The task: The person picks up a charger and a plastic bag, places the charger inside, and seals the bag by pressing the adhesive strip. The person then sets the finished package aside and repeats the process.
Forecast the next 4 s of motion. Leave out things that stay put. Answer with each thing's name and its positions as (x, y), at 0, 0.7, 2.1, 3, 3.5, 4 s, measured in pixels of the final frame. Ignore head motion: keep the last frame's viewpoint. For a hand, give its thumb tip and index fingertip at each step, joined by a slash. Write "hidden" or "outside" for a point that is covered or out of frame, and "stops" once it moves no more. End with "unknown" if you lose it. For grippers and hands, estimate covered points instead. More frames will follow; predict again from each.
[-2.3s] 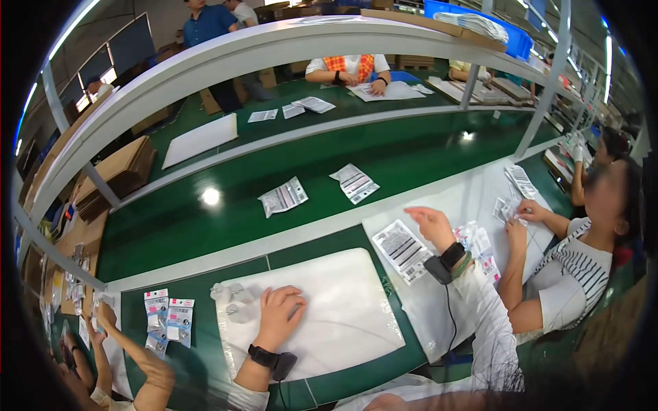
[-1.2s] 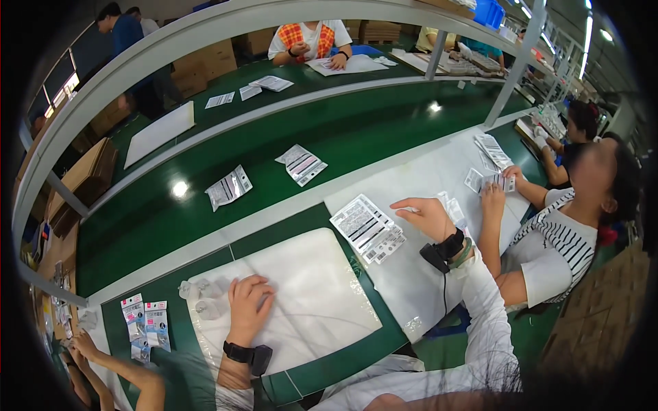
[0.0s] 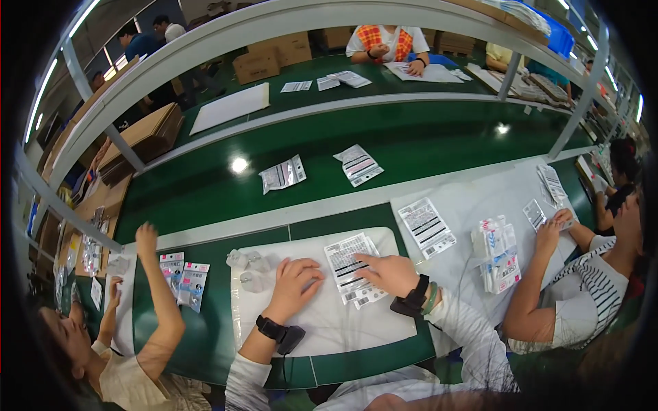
printed plastic packaging bag: (359, 273) (362, 277) (338, 270) stops
printed plastic packaging bag: (347, 266) (359, 260) (441, 244) stops
left hand: (318, 284)/(319, 278) (343, 277)/(347, 260) (333, 283)/(335, 274) (344, 286)/(343, 282) (342, 321)/(349, 303) (348, 307)/(353, 290)
right hand: (361, 276)/(361, 259) (374, 270)/(389, 259) (345, 263)/(337, 256) (346, 269)/(323, 263) (351, 288)/(323, 264) (345, 284)/(321, 263)

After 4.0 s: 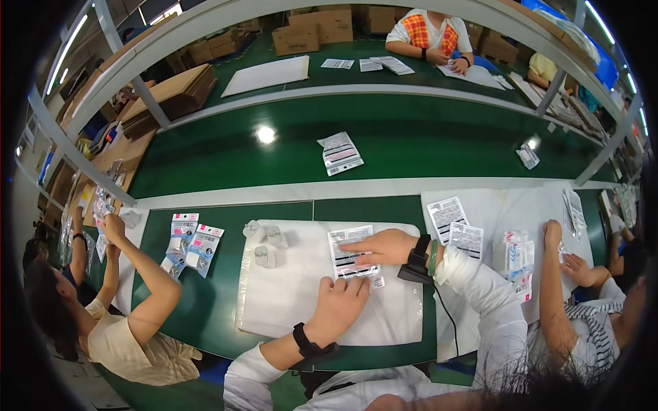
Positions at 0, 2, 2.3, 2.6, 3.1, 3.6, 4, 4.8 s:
printed plastic packaging bag: (354, 254) (366, 270) (357, 272) (359, 257) (363, 250) (357, 248) (360, 248) (358, 254)
white cube charger: (277, 237) (278, 237) (272, 237) (338, 215) (385, 261) (374, 271) hidden hidden
left hand: (360, 294)/(368, 278) (361, 269)/(360, 258) (349, 270)/(351, 260) (353, 271)/(367, 262) (363, 268)/(374, 258) (366, 264)/(372, 255) (369, 265)/(375, 254) (350, 251)/(353, 245)
right hand: (360, 270)/(340, 244) (289, 243)/(269, 240) (286, 237)/(279, 230) (344, 220)/(336, 200) (389, 273)/(387, 247) (375, 286)/(379, 266) (372, 264)/(385, 246) (372, 268)/(371, 253)

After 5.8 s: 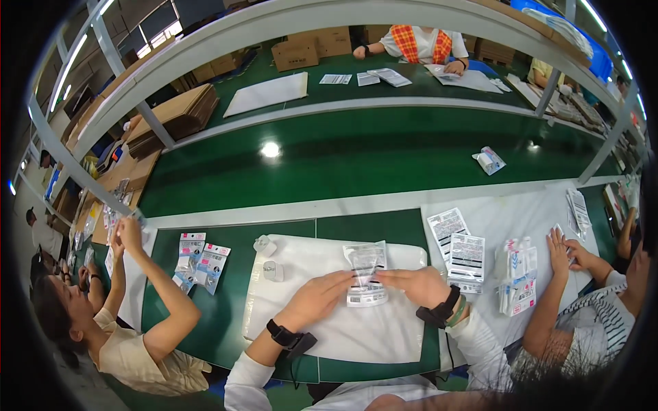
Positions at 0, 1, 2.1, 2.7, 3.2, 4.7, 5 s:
printed plastic packaging bag: (366, 274) (367, 277) (365, 279) (369, 277) (369, 273) (378, 263) (377, 261)
left hand: (338, 297)/(351, 279) (342, 271)/(344, 261) (329, 293)/(347, 286) (326, 296)/(352, 296) (334, 298)/(352, 295) (352, 289)/(363, 279) (365, 296)/(366, 279)
right hand: (401, 282)/(378, 276) (405, 282)/(378, 278) (400, 281)/(377, 279) (399, 282)/(384, 276) (355, 311)/(359, 301) (403, 279)/(398, 268) (404, 279)/(400, 265)

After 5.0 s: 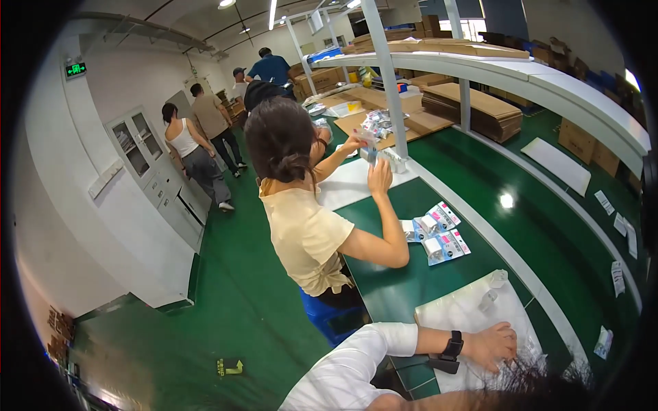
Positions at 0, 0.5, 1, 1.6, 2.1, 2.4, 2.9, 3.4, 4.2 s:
printed plastic packaging bag: (520, 361) (522, 359) (519, 366) (517, 366) (508, 363) (510, 365) (508, 364) (512, 361) (598, 333)
left hand: (490, 373)/(504, 364) (499, 363)/(500, 363) (498, 363)/(501, 361) (495, 363)/(504, 360) (487, 360)/(502, 354) (489, 362)/(504, 356) (486, 359)/(498, 360) (489, 350)/(497, 351) (488, 346)/(495, 354)
right hand: (515, 390)/(522, 379) (515, 388)/(526, 376) (516, 388)/(527, 376) (516, 386)/(527, 374) (509, 381)/(520, 370) (508, 385)/(520, 372) (510, 389)/(511, 375) (530, 382)/(538, 369) (593, 353)/(602, 345)

